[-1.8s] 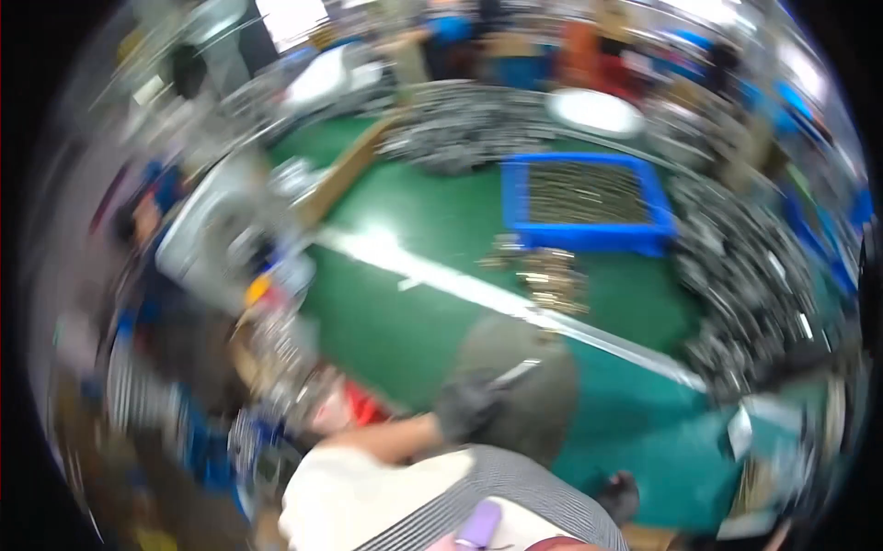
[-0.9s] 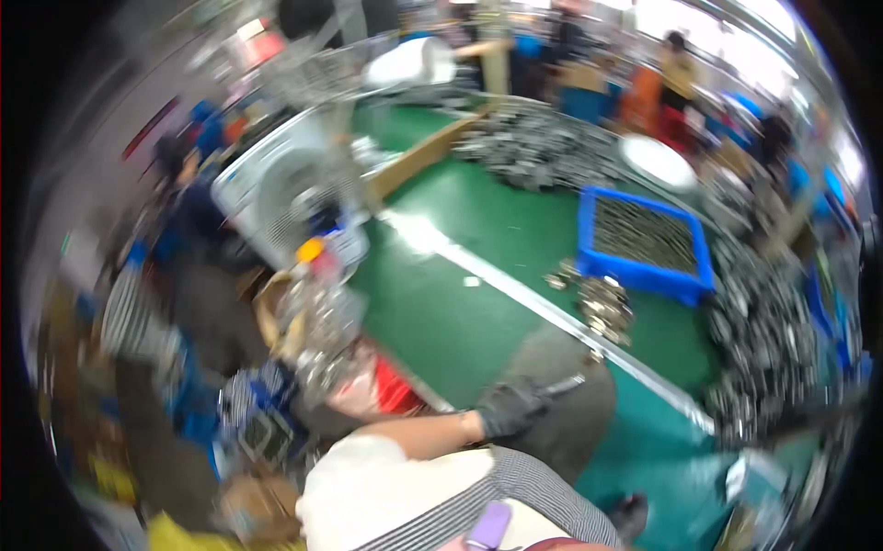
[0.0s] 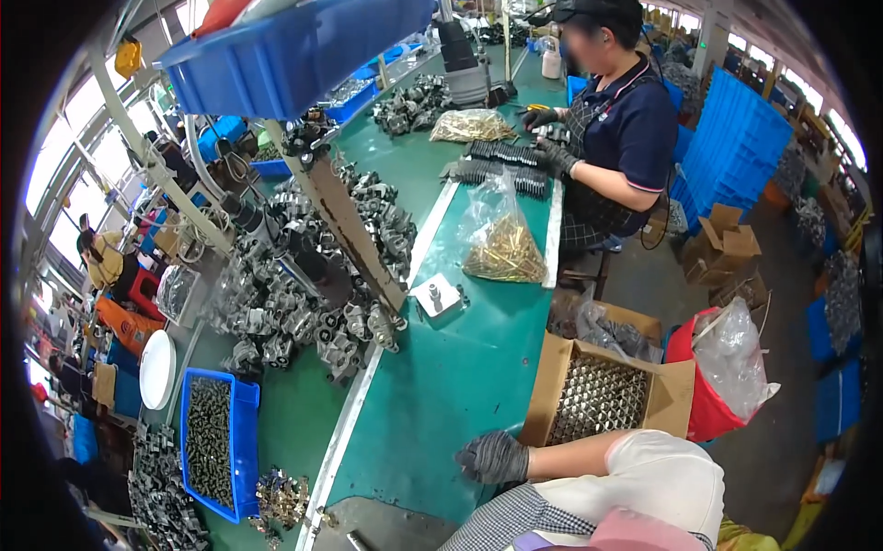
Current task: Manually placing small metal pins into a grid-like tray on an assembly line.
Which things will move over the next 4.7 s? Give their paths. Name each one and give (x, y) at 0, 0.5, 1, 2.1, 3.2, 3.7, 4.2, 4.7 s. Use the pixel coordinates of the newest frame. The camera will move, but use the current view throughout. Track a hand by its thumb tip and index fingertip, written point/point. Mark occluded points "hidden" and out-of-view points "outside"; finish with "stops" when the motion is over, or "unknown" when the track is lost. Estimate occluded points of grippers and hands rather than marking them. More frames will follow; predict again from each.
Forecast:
clear plastic bag of brass pins: (502, 242) (502, 242) (502, 242) (502, 242) (502, 242) (490, 238) (507, 244) (452, 363)

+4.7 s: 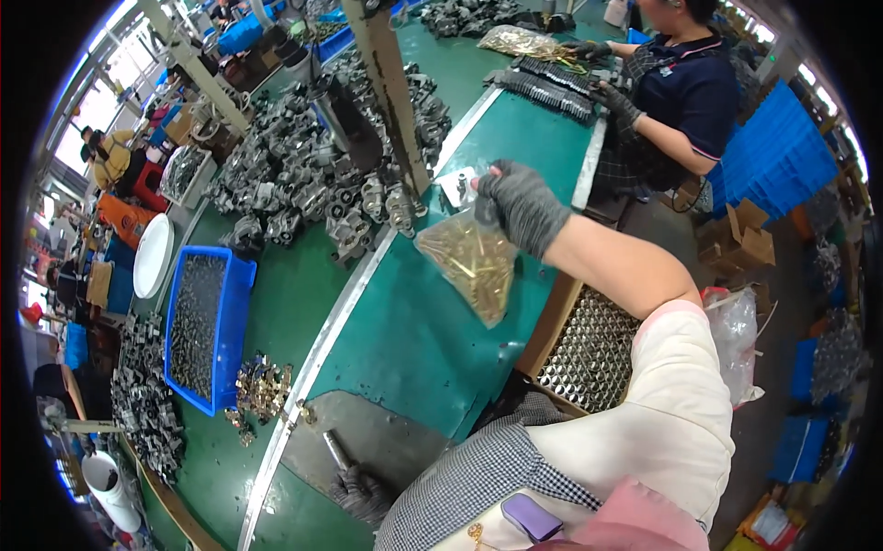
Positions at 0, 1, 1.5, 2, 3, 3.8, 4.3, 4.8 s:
clear plastic bag of brass pins: (472, 256) (443, 280) (444, 281) (449, 278) (446, 270) (448, 278) (440, 277) (436, 280)
left hand: (359, 479)/(354, 470) (362, 478)/(358, 471) (361, 478)/(357, 472) (361, 480)/(357, 472) (353, 484)/(349, 477) (343, 481)/(342, 479) (335, 484)/(324, 483) (337, 482)/(324, 480)
right hand: (467, 175)/(480, 176) (444, 291)/(427, 291) (440, 297)/(418, 283) (482, 257)/(465, 243) (497, 259)/(489, 235) (488, 270)/(476, 254) (475, 272)/(465, 261) (463, 271)/(453, 266)

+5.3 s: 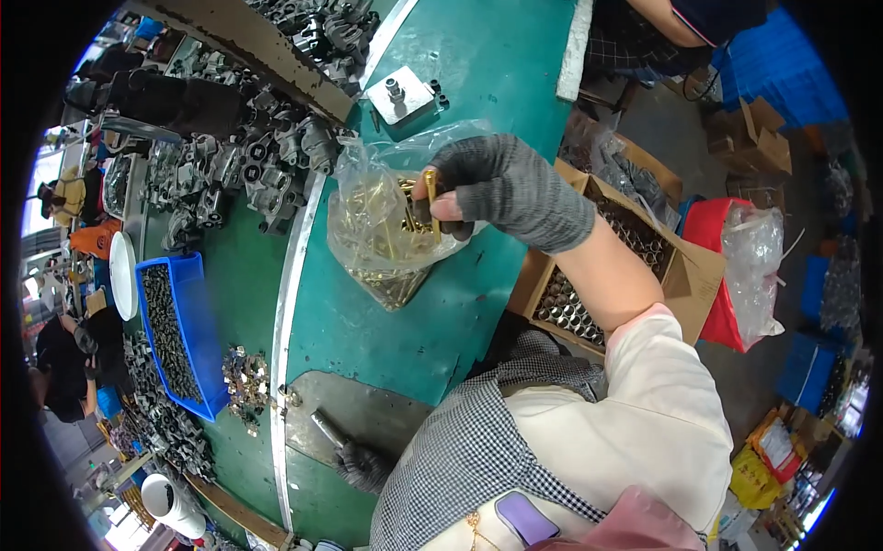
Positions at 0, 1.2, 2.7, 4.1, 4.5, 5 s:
clear plastic bag of brass pins: (388, 227) (388, 227) (368, 240) (381, 238) stops
bunch of brass pins: (433, 201) (413, 324) (384, 348) (429, 414) (433, 412) (437, 406)
left hand: (346, 448)/(335, 449) (380, 417)/(357, 399) (411, 330)/(427, 327) (459, 433)/(492, 399) (464, 433)/(496, 398) (472, 427)/(499, 394)
right hand: (436, 207)/(428, 194) (425, 339)/(416, 325) (384, 270)/(350, 238) (475, 397)/(440, 360) stops

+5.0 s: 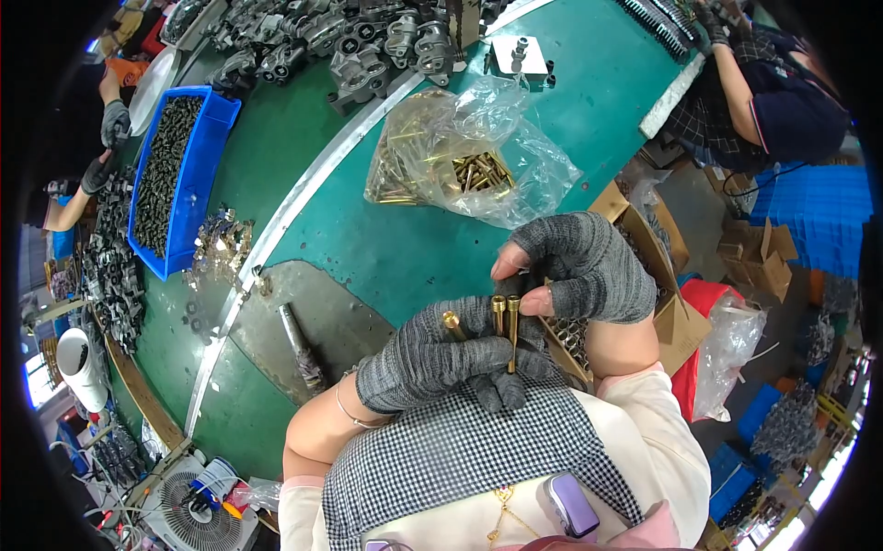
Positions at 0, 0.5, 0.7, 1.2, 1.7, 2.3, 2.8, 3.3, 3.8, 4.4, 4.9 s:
clear plastic bag of brass pins: (454, 154) (454, 154) (454, 154) (454, 154) (443, 153) (442, 153) (425, 156) stops
bunch of brass pins: (472, 321) (456, 294) (426, 287) (434, 280) (450, 289) (449, 312) (441, 272) (427, 281) stops
brass pin: (512, 331) (510, 285) (605, 112) hidden hidden hidden hidden hidden hidden hidden hidden
brass pin: hidden hidden hidden hidden hidden hidden (490, 239) (533, 240) (514, 258) (483, 269) (484, 265)
left hand: (512, 349)/(533, 332) (487, 318)/(507, 300) (457, 307)/(470, 294) (469, 288)/(478, 294) (475, 299)/(497, 306) (484, 322)/(502, 309) (464, 268)/(480, 262) (448, 299)/(475, 278) (454, 287)/(487, 248) (465, 295)/(494, 266) (474, 299)/(484, 271)
right hand: (528, 318)/(504, 271) (543, 251)/(529, 235) (631, 114)/(626, 116) (534, 158)/(519, 143) (481, 174)/(469, 136) (473, 167)/(473, 137) (493, 243)/(483, 229) (504, 241)/(491, 217) (484, 221)/(483, 218) (480, 229)/(454, 228) (480, 254)/(460, 243)

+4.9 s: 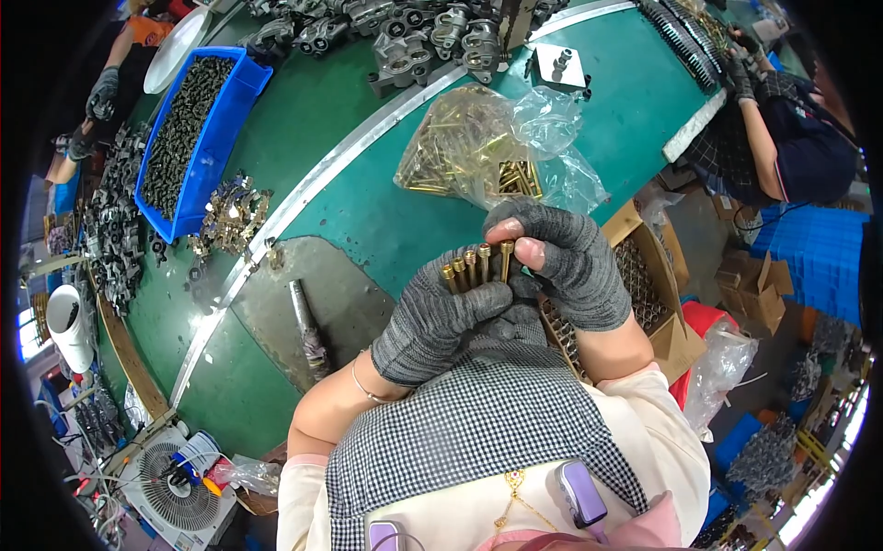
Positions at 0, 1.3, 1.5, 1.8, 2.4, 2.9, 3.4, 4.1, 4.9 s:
bunch of brass pins: (466, 271) (462, 270) (463, 275) (462, 282) (450, 249) (448, 260) (472, 279) (476, 277) (469, 282)
brass pin: (505, 262) (651, 66) (664, 47) stops
brass pin: hidden hidden hidden hidden (518, 220) (536, 235) (509, 276) (515, 281) (675, 16)
left hand: (508, 291)/(515, 266) (479, 263)/(487, 240) (487, 274)/(495, 254) (480, 274)/(490, 259) (485, 249)/(483, 229) (454, 236)/(465, 216) (501, 287)/(515, 254) (509, 298)/(517, 268) (487, 288)/(490, 259)
right hand: (522, 248)/(498, 236) (531, 184)/(528, 174) (520, 195)/(525, 185) (507, 196)/(515, 179) (524, 231)/(522, 200) (544, 228)/(545, 199) (513, 246)/(501, 234) (522, 259)/(515, 243) (482, 157)/(475, 131)

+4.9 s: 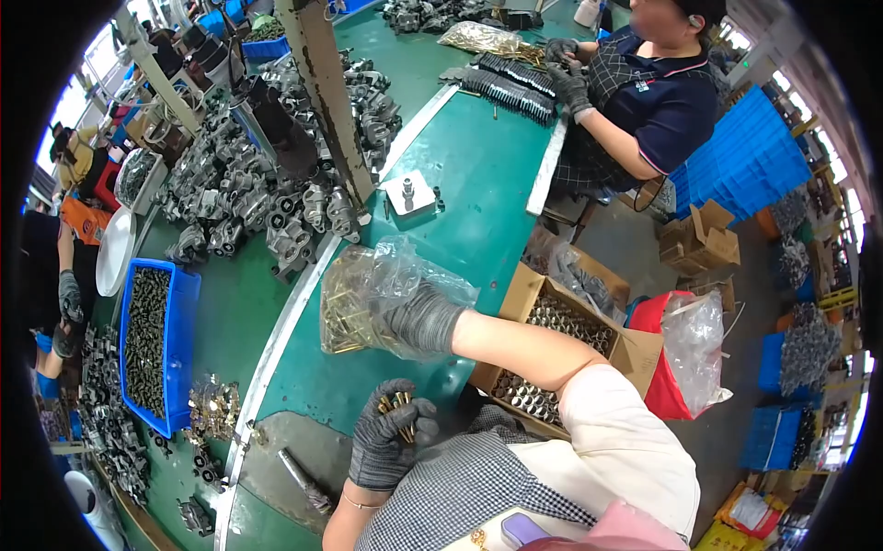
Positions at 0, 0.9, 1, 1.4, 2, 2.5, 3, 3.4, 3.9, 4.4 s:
brass pin: hidden hidden hidden hidden hidden hidden (414, 389) (415, 410) (421, 410) (474, 261)
left hand: (412, 409)/(408, 386) (415, 406)/(415, 389) (407, 402)/(411, 391) (380, 392)/(406, 398) (421, 393)/(430, 393) (398, 396)/(409, 396) (411, 402)/(427, 405) (419, 413)/(427, 402) (413, 407)/(422, 407) (419, 393)/(430, 390)
right hand: (374, 309)/(361, 290) (417, 320)/(407, 307) (419, 314)/(411, 301) (429, 307)/(422, 295) (411, 366)/(407, 350) (411, 392)/(409, 378) (418, 390)/(405, 368) (422, 406)/(404, 381) (428, 405)/(412, 388) (488, 245)/(485, 239)

